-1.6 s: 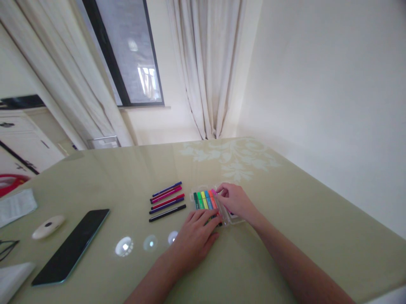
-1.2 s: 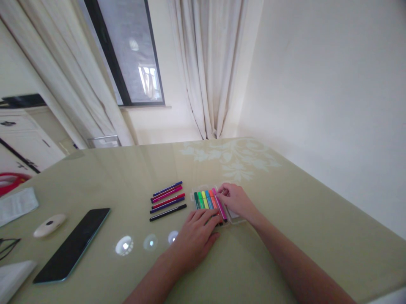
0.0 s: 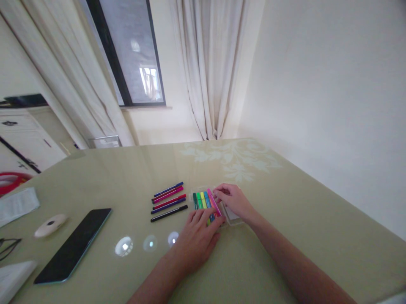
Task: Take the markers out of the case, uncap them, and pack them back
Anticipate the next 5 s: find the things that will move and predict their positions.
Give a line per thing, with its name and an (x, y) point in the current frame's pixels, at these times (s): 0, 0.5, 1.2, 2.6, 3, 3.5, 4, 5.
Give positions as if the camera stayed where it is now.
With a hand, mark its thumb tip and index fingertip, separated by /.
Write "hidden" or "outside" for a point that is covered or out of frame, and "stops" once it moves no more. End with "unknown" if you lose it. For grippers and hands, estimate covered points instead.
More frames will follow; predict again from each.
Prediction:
black marker: (169, 214) (169, 214) (169, 214) (169, 214) (169, 214) (169, 214) (169, 214) (178, 206)
left hand: (216, 233)/(225, 219) (216, 235)/(222, 222) (214, 226)/(219, 222) (216, 232)/(227, 223) (213, 230)/(225, 222) (216, 228)/(224, 219) (216, 228)/(223, 219) (180, 202)/(179, 206)
right hand: (215, 192)/(213, 195) (210, 202)/(210, 200) (214, 197)/(216, 207) (214, 198)/(217, 204) (217, 198)/(217, 199) (217, 199)/(217, 200) (217, 199)/(208, 199) (220, 188)/(216, 186)

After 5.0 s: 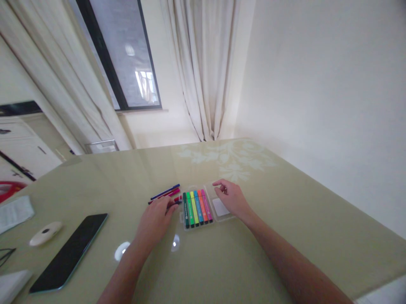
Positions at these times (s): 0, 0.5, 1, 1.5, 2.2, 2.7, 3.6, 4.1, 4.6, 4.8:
black marker: (174, 208) (200, 213) (200, 214) (216, 196) (212, 204) stops
dark purple marker: (178, 203) (178, 203) (178, 203) (178, 203) (178, 203) (171, 205) (201, 198) (220, 195) (218, 202) (217, 202)
left hand: (177, 204)/(176, 208) (192, 198)/(189, 196) (196, 200)/(190, 202) (211, 224)/(213, 214) (214, 233)/(220, 218) (169, 204)/(170, 204) (197, 202)/(201, 205) (213, 225)/(222, 215) stops
right hand: (217, 189)/(213, 187) (195, 209)/(195, 207) (197, 214)/(196, 210) (214, 192)/(212, 191) (213, 199)/(209, 198) (213, 192)/(212, 194) (204, 191)/(205, 197) (218, 189)/(218, 193) (216, 197)/(215, 196) (216, 198)/(215, 196)

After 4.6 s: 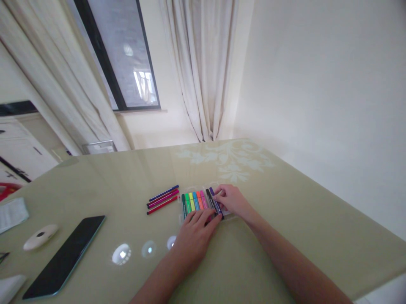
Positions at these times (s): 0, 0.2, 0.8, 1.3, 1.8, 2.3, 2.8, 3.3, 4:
red marker: (162, 205) (162, 205) (165, 202) (199, 198) (197, 206) (223, 200) (220, 207) stops
left hand: (211, 228)/(221, 216) (214, 229)/(222, 217) (163, 202)/(161, 204) (195, 205)/(197, 201) (197, 208)/(194, 203) (214, 234)/(218, 215) (216, 239)/(222, 216) (218, 241)/(222, 216) (219, 242)/(222, 218)
right hand: (215, 198)/(214, 197) (215, 199)/(214, 197) (215, 188)/(214, 187) (200, 197)/(200, 199) (199, 201)/(195, 197) (218, 191)/(215, 192) (215, 197)/(214, 194) (213, 196)/(215, 192) (215, 197)/(218, 201)

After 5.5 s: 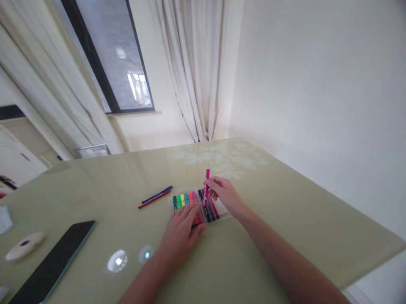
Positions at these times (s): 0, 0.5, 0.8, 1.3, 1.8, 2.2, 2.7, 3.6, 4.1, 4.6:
magenta marker: (206, 187) (212, 205) (212, 206) (212, 211) stops
brown marker: (155, 199) (155, 199) (155, 199) (164, 194) (172, 190) (199, 192) (215, 204) (216, 210) stops
dark blue marker: (157, 194) (157, 194) (157, 194) (157, 194) (157, 194) (157, 194) (157, 194) (158, 193) (159, 190) (209, 188)
left hand: (203, 223)/(203, 206) (203, 227)/(211, 212) (199, 228)/(216, 216) (164, 199)/(166, 195) (165, 196)/(169, 204) (196, 212)/(199, 206) (216, 239)/(223, 217) (152, 199)/(151, 195) (154, 196)/(156, 198) (201, 220)/(203, 205)
right hand: (206, 181)/(206, 187) (208, 198)/(210, 199) (209, 198)/(211, 198) (209, 192)/(212, 196) (201, 192)/(202, 197) (200, 186)/(198, 189) (214, 197)/(212, 198) (213, 188)/(214, 190) (201, 194)/(203, 198) (208, 177)/(206, 184)

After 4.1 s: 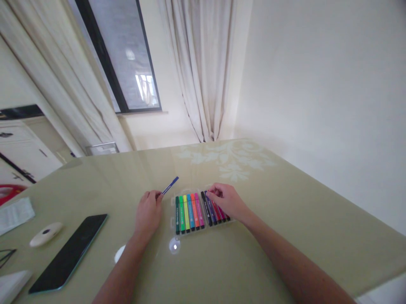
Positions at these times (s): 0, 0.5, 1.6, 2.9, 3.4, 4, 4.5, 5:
clear plastic marker case: (202, 210) (202, 210) (203, 210) (201, 205) (200, 205) (200, 206) (195, 203) (202, 206)
dark blue marker: (167, 188) (217, 187) (226, 203) (227, 205) (227, 205) (227, 205) hidden hidden
left hand: (162, 194)/(163, 196) (208, 219)/(209, 204) (211, 227)/(213, 207) (209, 218)/(200, 195) (196, 207)/(192, 201) (177, 200)/(172, 196) (198, 213)/(196, 195) (203, 216)/(200, 206)
right hand: (208, 193)/(209, 198) (215, 177)/(212, 183) (222, 195)/(224, 195) (217, 197)/(214, 186) (219, 198)/(216, 195) (222, 195)/(218, 199) (209, 233)/(199, 200) (205, 225)/(197, 206)

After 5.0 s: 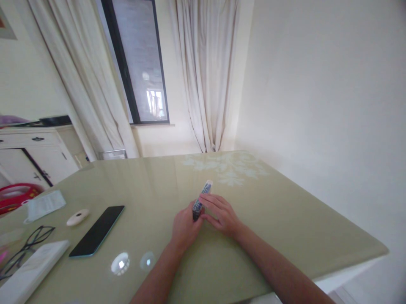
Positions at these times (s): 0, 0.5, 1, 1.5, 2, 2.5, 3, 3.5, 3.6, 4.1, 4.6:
clear plastic marker case: (202, 201) (202, 202) (202, 204) (203, 206) (202, 204) (213, 206) (231, 189) (252, 187) (250, 187) (250, 187) (256, 187)
left hand: (202, 212)/(201, 204) (201, 214)/(201, 205) (202, 210)/(201, 212) (203, 213)/(203, 214) (203, 211)/(202, 208) (206, 222)/(208, 208) (195, 210)/(191, 193) (198, 211)/(198, 204) (201, 213)/(200, 216) (199, 209)/(197, 218) (190, 198)/(189, 208)
right hand: (204, 216)/(198, 199) (205, 217)/(199, 201) (213, 205)/(209, 188) (216, 201)/(208, 190) (215, 199)/(208, 189) (217, 194)/(216, 190) (225, 200)/(219, 189) (237, 189)/(234, 181) (225, 193)/(222, 185) (206, 195)/(207, 197) (232, 178)/(232, 187)

